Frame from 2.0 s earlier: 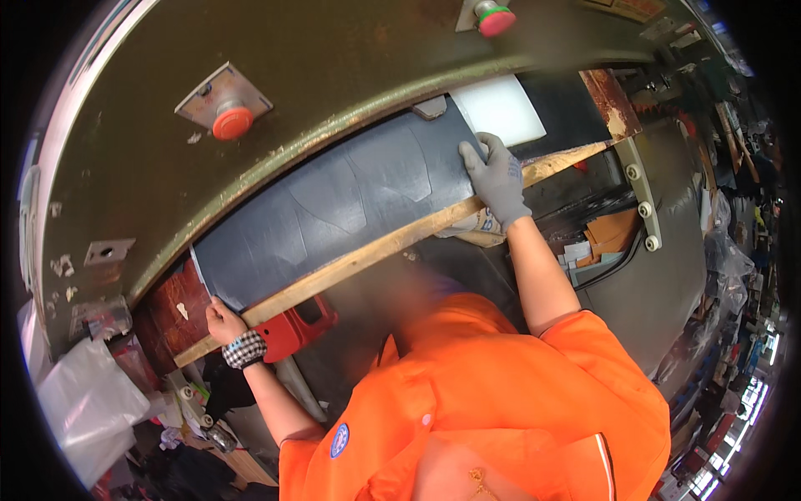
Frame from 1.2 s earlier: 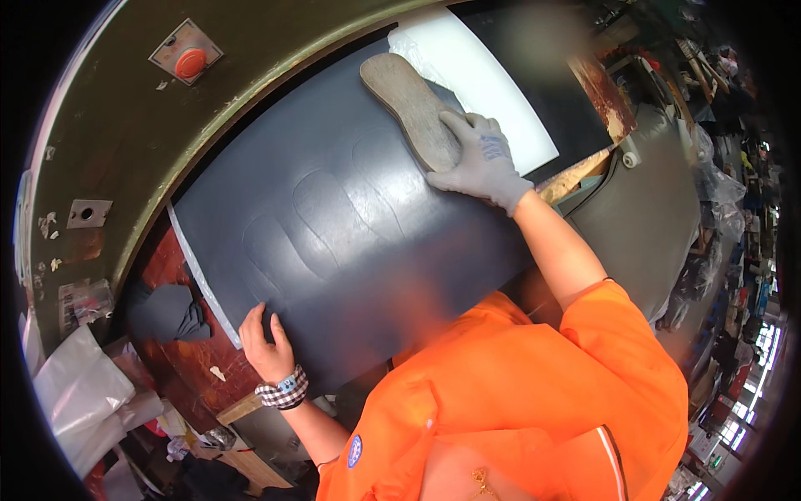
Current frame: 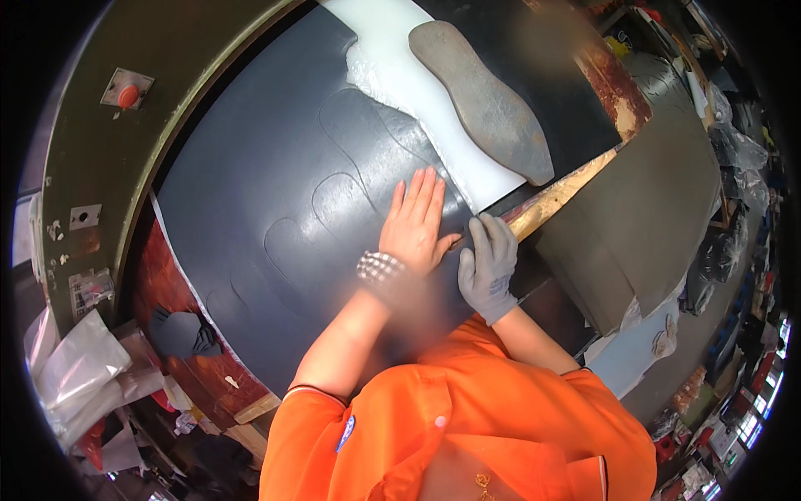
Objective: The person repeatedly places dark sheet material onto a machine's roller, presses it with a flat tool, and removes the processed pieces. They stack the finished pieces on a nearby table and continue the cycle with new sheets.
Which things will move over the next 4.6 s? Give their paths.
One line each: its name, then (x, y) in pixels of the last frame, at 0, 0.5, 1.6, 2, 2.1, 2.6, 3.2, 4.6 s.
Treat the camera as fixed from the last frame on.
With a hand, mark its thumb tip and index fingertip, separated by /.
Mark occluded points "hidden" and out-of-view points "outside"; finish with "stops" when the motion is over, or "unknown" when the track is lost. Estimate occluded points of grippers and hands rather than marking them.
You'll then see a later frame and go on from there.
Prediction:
sole-shaped cutting die: (482, 103) (482, 103) (482, 103) (482, 103) (482, 103) (482, 103) (482, 103) (216, 238)
large dark sheet: (300, 207) (298, 239) (278, 216) (276, 200) (282, 195) (287, 182) (294, 168) (259, 190)
bunch of dark cut insoles: hidden (387, 257) (281, 335) (283, 336) (246, 344) (252, 349) (177, 419) (203, 380)
left hand: (451, 241)/(434, 183) (390, 303)/(417, 285) (291, 338)/(273, 322) (346, 366)/(325, 340) (285, 363)/(265, 351) (313, 384)/(297, 361) (205, 408)/(189, 411) (267, 305)/(237, 294)
right hand: (467, 249)/(477, 218) (470, 250)/(474, 225) (482, 245)/(483, 220) (488, 243)/(487, 217) (490, 241)/(487, 215) (493, 243)/(495, 213) (529, 185)/(536, 164) (252, 290)/(223, 245)

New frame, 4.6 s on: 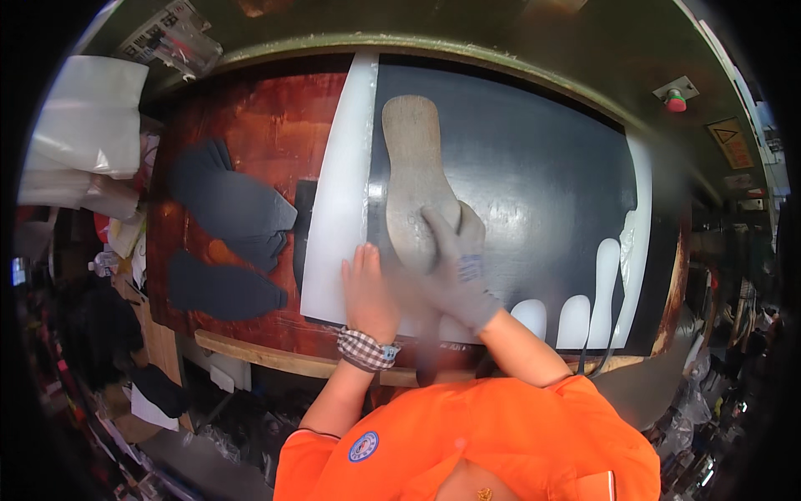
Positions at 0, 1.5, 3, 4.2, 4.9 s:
sole-shaped cutting die: (417, 182) hidden (471, 158) (475, 104) (473, 166)
large dark sheet: (501, 200) (497, 127) (520, 175) (480, 133) (506, 172)
red wooden sliding table: (313, 338) (482, 140) (384, 301) (460, 157) (362, 308)
left hand: (382, 279)/(371, 245) (367, 117)/(360, 139) (357, 272)/(358, 276) (349, 131)/(350, 149) (346, 277)/(353, 288)
right hand: (410, 265)/(435, 203) (603, 145)/(627, 145) (469, 231)/(498, 162) (578, 187)/(576, 190) (500, 244)/(518, 175)

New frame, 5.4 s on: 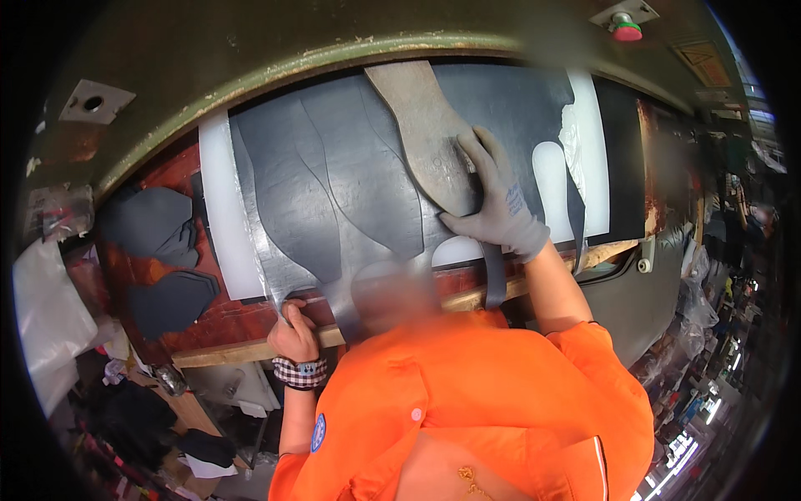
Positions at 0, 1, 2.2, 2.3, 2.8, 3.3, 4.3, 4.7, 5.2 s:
sole-shaped cutting die: (428, 135) (435, 76) (467, 152) (464, 148) (468, 95) (470, 114) (475, 158) (543, 140) (545, 51)
large dark sheet: (388, 175) (361, 121) (393, 206) (387, 207) (368, 175) (359, 138) (383, 194) (379, 198) (366, 170)
red wooden sliding table: (319, 313) (394, 163) (367, 359) (368, 358) (351, 278) (394, 163) (222, 333) (228, 347) (189, 274)
left hand: (289, 303)/(301, 305) (223, 179)/(235, 190) (288, 352)/(289, 357) (285, 348)/(287, 356) (242, 270)/(254, 286) (210, 175)/(218, 190) (258, 301)/(256, 298) (268, 324)/(265, 315) (239, 242)/(240, 249)
right hand: (450, 211)/(462, 136) (516, 109)/(521, 110) (475, 237)/(501, 165) (471, 227)/(498, 157) (570, 48)/(620, 54) (549, 53)/(614, 57) (465, 243)/(497, 180) (511, 207)/(552, 157) (574, 51)/(616, 48)

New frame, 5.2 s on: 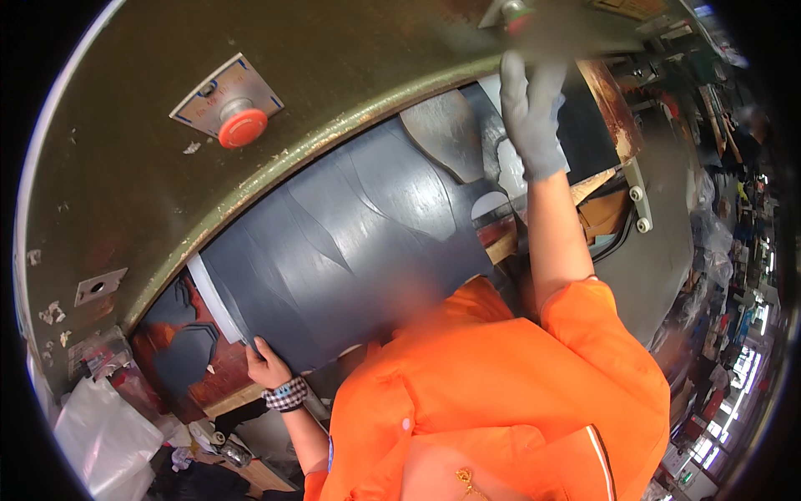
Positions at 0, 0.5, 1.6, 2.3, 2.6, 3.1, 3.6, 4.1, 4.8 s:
sole-shaped cutting die: (444, 132) (444, 132) (395, 24) (554, 99) (562, 114) stops
large dark sheet: (344, 238) (327, 215) (276, 161) (325, 134) (348, 139) (342, 152) (324, 168) (293, 151) (285, 157)
red wooden sliding table: (225, 376) (183, 331) (490, 225) stops
bunch of dark cut insoles: hidden hidden hidden hidden hidden (351, 152) (361, 163) (352, 218) (300, 271)
left hand: (256, 336)/(260, 339) (209, 288)/(218, 296) (233, 247)/(227, 250) (458, 176)/(435, 117) (465, 197)/(438, 129) (336, 97)/(326, 118) (412, 223)/(395, 179) (405, 293)/(403, 248) (340, 326)/(345, 300)
right hand: (484, 67)/(531, 37) (481, 73)/(543, 46) (416, 44)/(431, 17) (544, 130)/(560, 97) (523, 120)/(538, 92) (458, 126)/(457, 102) (441, 121)/(448, 94) (436, 112)/(447, 85) (338, 161)/(329, 128)

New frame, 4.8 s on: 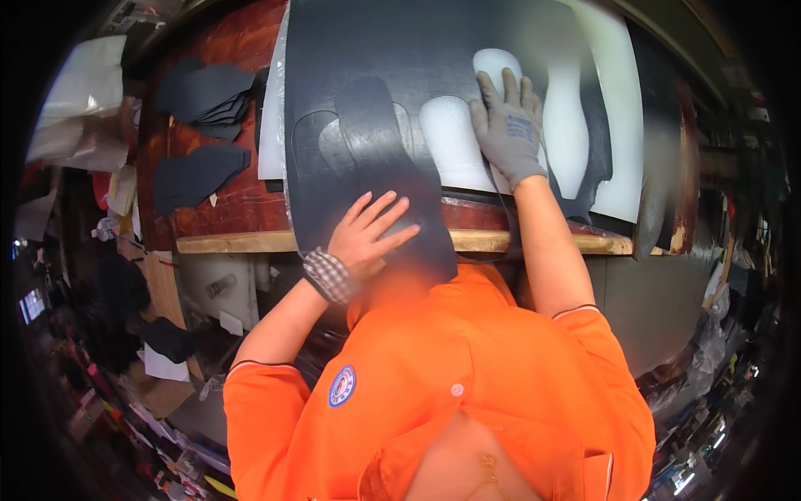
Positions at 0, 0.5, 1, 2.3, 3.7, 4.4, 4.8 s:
sole-shaped cutting die: (655, 194) (655, 194) (655, 194) (653, 182) (410, 92) (424, 81) (419, 80)
large dark sheet: (425, 69) (437, 77) (425, 67) (457, 98) (463, 75) stops
red wooden sliding table: (463, 219) (463, 219) (463, 219) (463, 219) (463, 219) (463, 219) (407, 220)
bunch of dark cut insoles: (382, 169) (328, 173) (175, 166) (194, 191) stops
left hand: (385, 242)/(410, 220) (324, 251)/(354, 233) (144, 216)/(135, 194) (354, 111)/(335, 74) (283, 98)/(291, 79) (305, 121)/(302, 91) (304, 113)/(296, 86)
right hand: (474, 103)/(482, 73) (484, 105)/(490, 76) (481, 113)/(496, 77) (635, 196)/(660, 196) (499, 80)/(507, 39) (519, 104)/(535, 70) (515, 93)/(544, 71)

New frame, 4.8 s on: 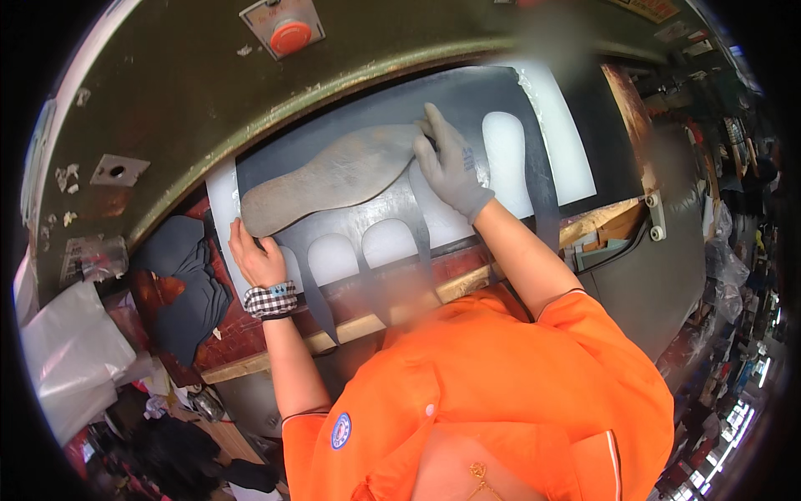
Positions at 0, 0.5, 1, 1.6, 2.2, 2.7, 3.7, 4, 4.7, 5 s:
sole-shaped cutting die: (332, 178) hidden hidden (374, 295) (386, 375) (432, 288) hidden hidden (423, 240) (433, 295)
large dark sheet: (382, 125) (357, 197) (356, 222) (429, 252) (433, 316) (426, 327) (370, 227) (349, 214) (388, 292) (388, 306)
red wooden sliding table: (388, 288) (389, 268) (403, 279) (417, 351) (415, 408) (415, 408) (393, 282) (334, 318) (369, 474) (369, 474)
left hand: (257, 239)/(240, 219) (268, 304)/(264, 304) (263, 304)/(268, 309) (276, 365)/(273, 360) (323, 378)/(310, 369) (312, 366)/(300, 356) (244, 290)/(249, 295) (273, 273)/(272, 278) (350, 343)/(330, 337) (455, 354)/(438, 322)
right hand: (420, 143)/(437, 105) (539, 91)/(623, 96) (486, 231)/(493, 229) (450, 300)/(454, 265) (436, 370)/(399, 334) (484, 282)/(492, 233) (510, 180)/(555, 151) (483, 182)/(495, 158) (469, 249)/(465, 204) (478, 302)/(459, 252)

